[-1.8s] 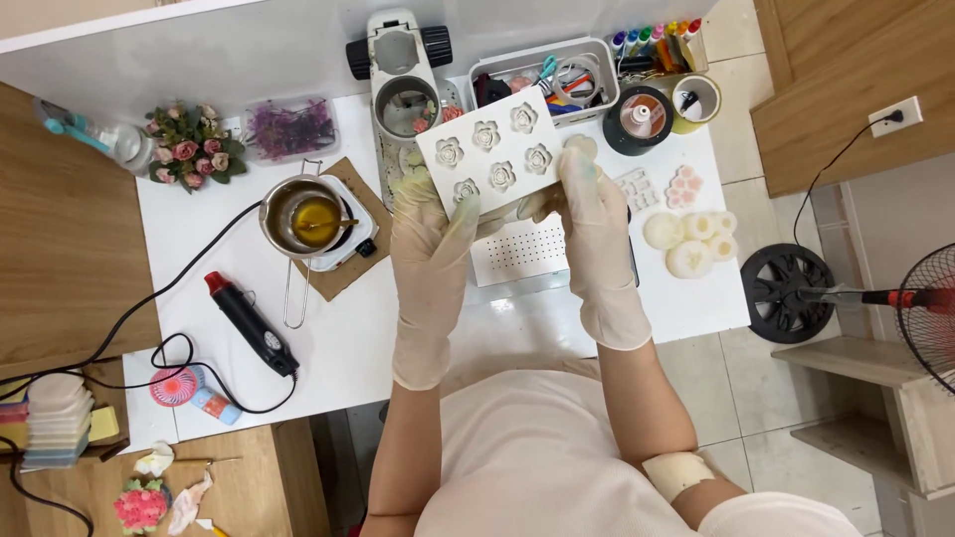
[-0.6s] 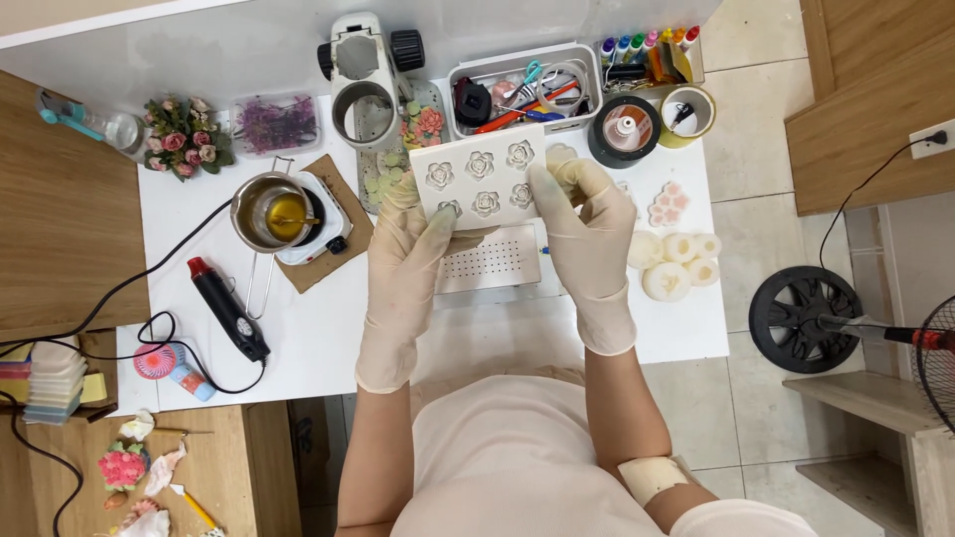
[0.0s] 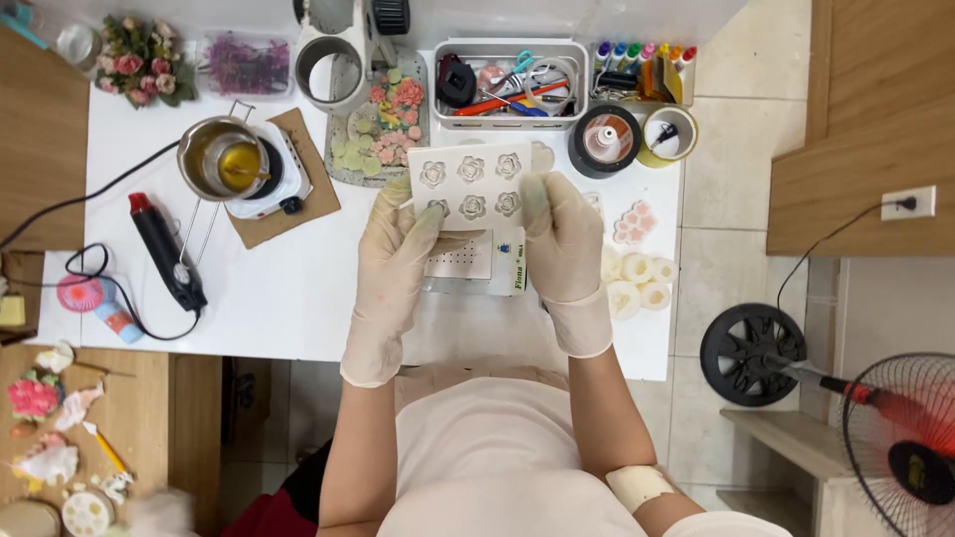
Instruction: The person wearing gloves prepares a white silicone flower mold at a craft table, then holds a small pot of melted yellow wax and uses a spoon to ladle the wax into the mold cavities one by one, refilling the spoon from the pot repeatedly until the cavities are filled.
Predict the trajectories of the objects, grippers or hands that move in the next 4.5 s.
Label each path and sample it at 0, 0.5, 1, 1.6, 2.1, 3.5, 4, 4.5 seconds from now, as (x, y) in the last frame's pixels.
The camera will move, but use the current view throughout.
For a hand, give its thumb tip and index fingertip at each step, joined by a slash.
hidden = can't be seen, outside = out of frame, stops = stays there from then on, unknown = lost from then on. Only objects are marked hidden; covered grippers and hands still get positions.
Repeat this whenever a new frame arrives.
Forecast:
white silicone flower mold: (472, 186) (439, 199) (443, 210) (421, 228) (427, 238) stops
small steel pot with wire handle: (224, 160) (224, 160) (224, 160) (224, 160) (224, 160) (224, 160) (228, 153) (248, 175)
small gold spoon: (249, 173) (249, 173) (249, 173) (249, 173) (249, 173) (249, 173) (257, 164) (273, 191)
left hand: (434, 212)/(430, 171) (408, 223)/(409, 194) (412, 227)/(418, 209) (398, 235)/(404, 224) (308, 280)/(301, 240) (188, 201)/(240, 227) (212, 201)/(235, 236) (240, 255)/(241, 286)
right hand: (527, 182)/(536, 206) (480, 212)/(485, 233) (498, 205)/(488, 220) (508, 236)/(506, 257) (473, 245)/(467, 268) (304, 259)/(311, 251) (288, 258)/(294, 237) (304, 247)/(339, 202)

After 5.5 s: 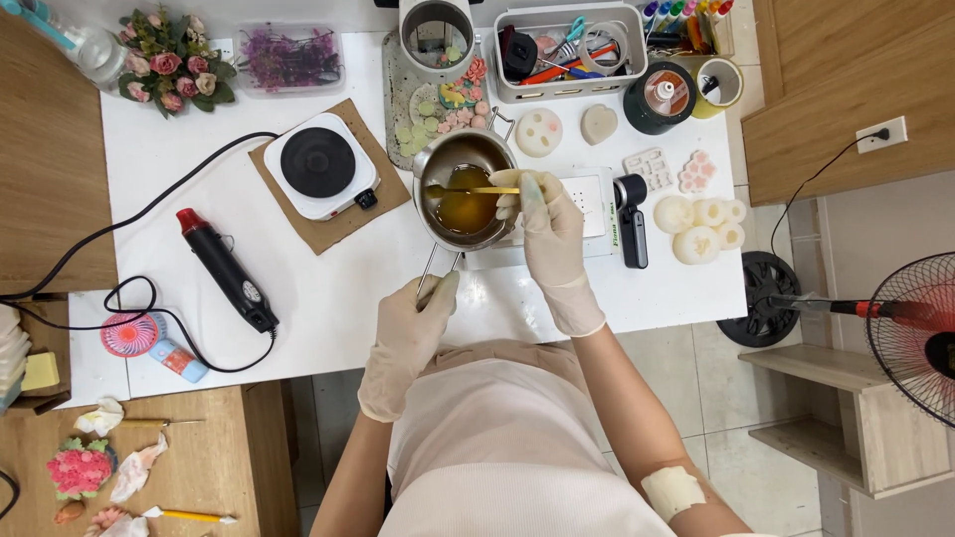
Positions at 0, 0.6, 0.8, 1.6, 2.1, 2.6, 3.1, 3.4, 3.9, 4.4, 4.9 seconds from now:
small gold spoon: (480, 191) (535, 200) (533, 206) (515, 212) (522, 211) (538, 211) (539, 206) (539, 204) (559, 210) stops
right hand: (524, 181)/(500, 179) (608, 194)/(580, 198) (595, 198)/(569, 205) (574, 198)/(549, 207) (585, 197)/(559, 205) (603, 201)/(579, 206) (603, 193)/(578, 201) (603, 194)/(579, 201) (617, 201)/(594, 207) (608, 205)/(587, 208) (588, 210)/(577, 210)

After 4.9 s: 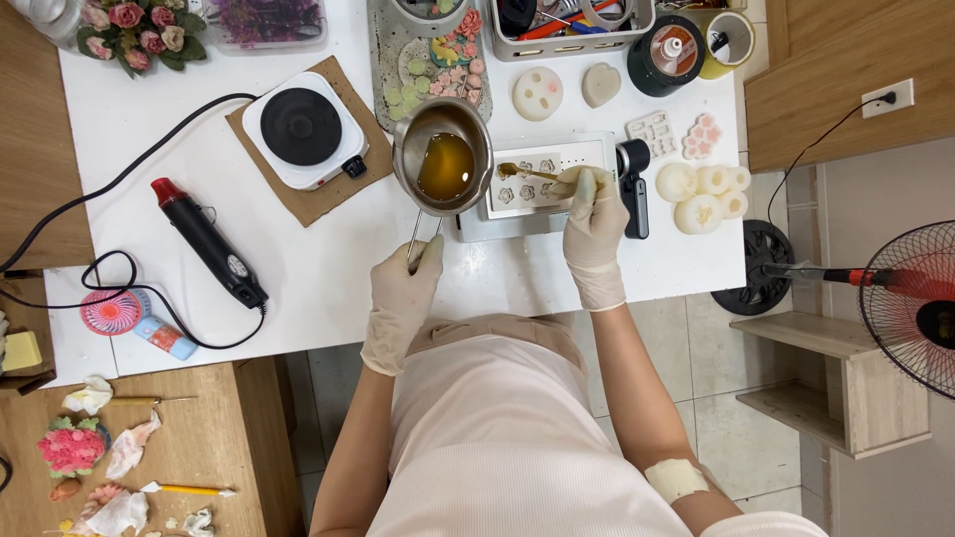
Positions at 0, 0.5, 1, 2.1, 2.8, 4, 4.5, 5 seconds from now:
small steel pot with wire handle: (443, 155) (454, 155) (464, 153) (449, 154) (443, 155) (465, 154) (447, 157) (440, 159)
small gold spoon: (549, 176) (519, 170) (516, 173) (554, 174) (548, 176) (523, 176) (551, 176) (553, 175)
right hand: (583, 173)/(572, 174) (580, 161)/(556, 168) (569, 161)/(547, 168) (613, 166)/(589, 172) (588, 174)/(572, 178) (578, 164)/(556, 171) (609, 166)/(587, 173) (610, 169)/(590, 171)

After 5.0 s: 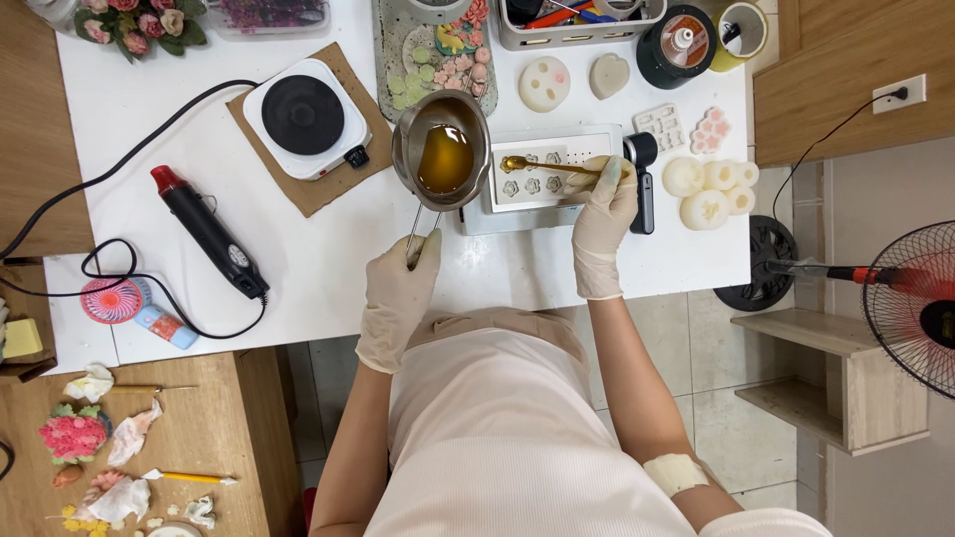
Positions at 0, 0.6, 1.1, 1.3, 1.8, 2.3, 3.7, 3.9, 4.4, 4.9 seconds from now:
small steel pot with wire handle: (442, 149) (445, 148) (462, 147) (464, 145) (458, 148) (442, 147) (451, 151) (459, 148) (482, 147) (496, 161)
small gold spoon: (557, 167) (556, 163) (525, 164) (524, 165) (549, 165) (555, 165) (559, 162) (546, 157) (544, 155) (566, 154)
left hand: (438, 240)/(430, 266) (439, 239)/(433, 264) (450, 239)/(442, 258) (453, 240)/(443, 260) (448, 238)/(437, 259) (435, 239)/(426, 266) (445, 241)/(437, 267) (452, 241)/(445, 267) (479, 246)/(468, 269) (501, 254)/(495, 275)
right hand: (615, 162)/(594, 164) (608, 159)/(593, 162) (578, 157)/(559, 162) (578, 154)/(556, 160) (607, 155)/(582, 164) (619, 157)/(595, 165) (623, 152)/(596, 160) (609, 145)/(583, 154) (598, 139)/(575, 149) (629, 129)/(602, 145)

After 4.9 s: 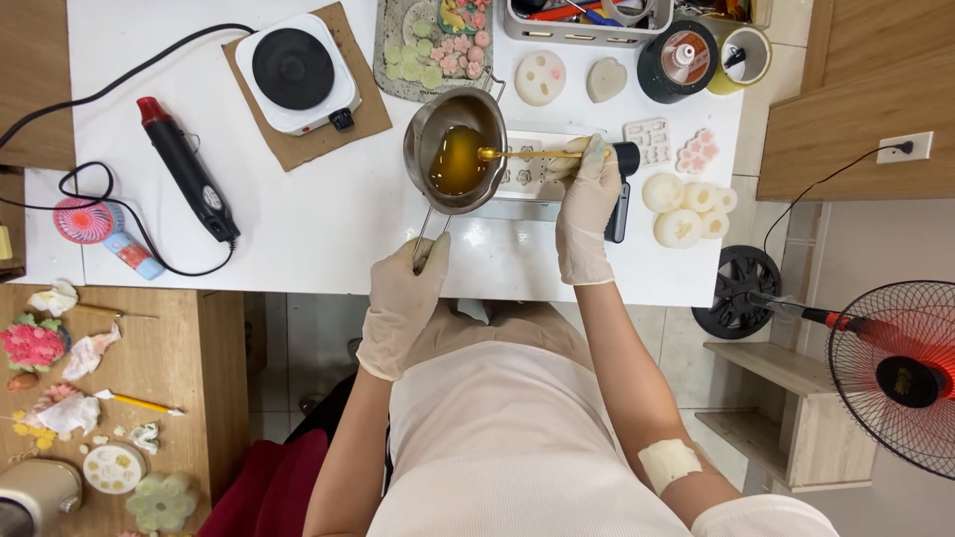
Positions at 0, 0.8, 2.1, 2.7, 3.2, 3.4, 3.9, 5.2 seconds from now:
small steel pot with wire handle: (455, 149) (431, 143) (457, 138) (480, 132) (472, 131) (459, 127) (446, 128) (474, 134)
small gold spoon: (536, 154) (556, 154) (548, 144) (541, 141) (556, 144) (558, 148) (565, 154) (534, 145)
left hand: (446, 245)/(439, 264) (436, 238)/(431, 256) (453, 233)/(444, 255) (469, 228)/(458, 247) (464, 223)/(453, 244) (456, 217)/(447, 245) (446, 220)/(440, 239) (465, 228)/(455, 248)
right hand: (601, 139)/(573, 151) (608, 139)/(585, 147) (614, 127)/(587, 138) (590, 122)/(565, 136) (614, 124)/(588, 137) (617, 130)/(590, 141) (618, 138)/(594, 148) (581, 130)/(560, 140)

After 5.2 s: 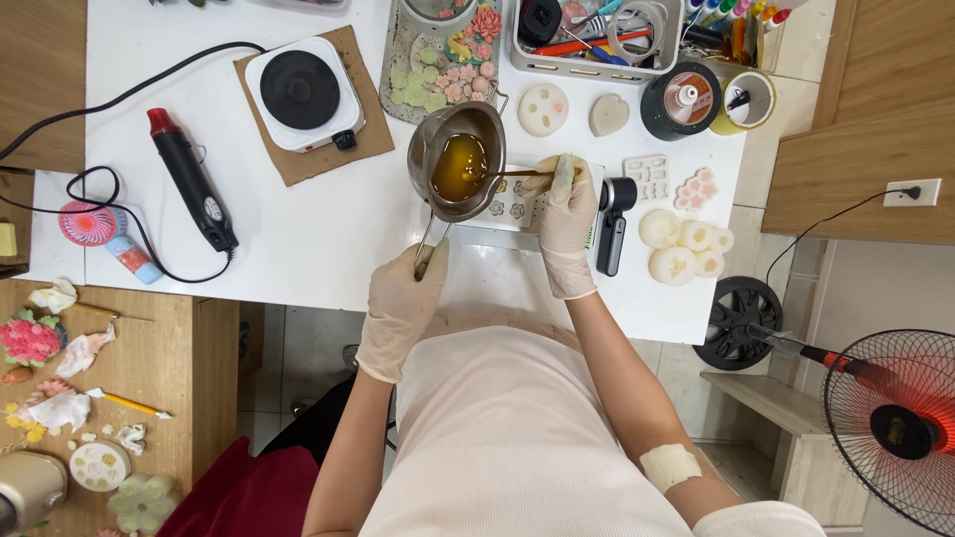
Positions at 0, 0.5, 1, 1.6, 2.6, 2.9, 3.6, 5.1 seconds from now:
small steel pot with wire handle: (458, 160) (454, 160) (438, 155) (438, 155) (460, 160) (447, 156) (437, 152) (437, 155)
small gold spoon: (518, 173) (534, 180) (548, 184) (535, 190) (522, 173) (545, 177) (534, 190) (545, 187)
right hand: (564, 161)/(545, 169) (591, 164)/(566, 175) (601, 173)/(580, 180) (566, 186)/(557, 191) (577, 157)/(553, 168) (604, 163)/(578, 173) (559, 193)/(555, 198) (598, 179)/(578, 183)

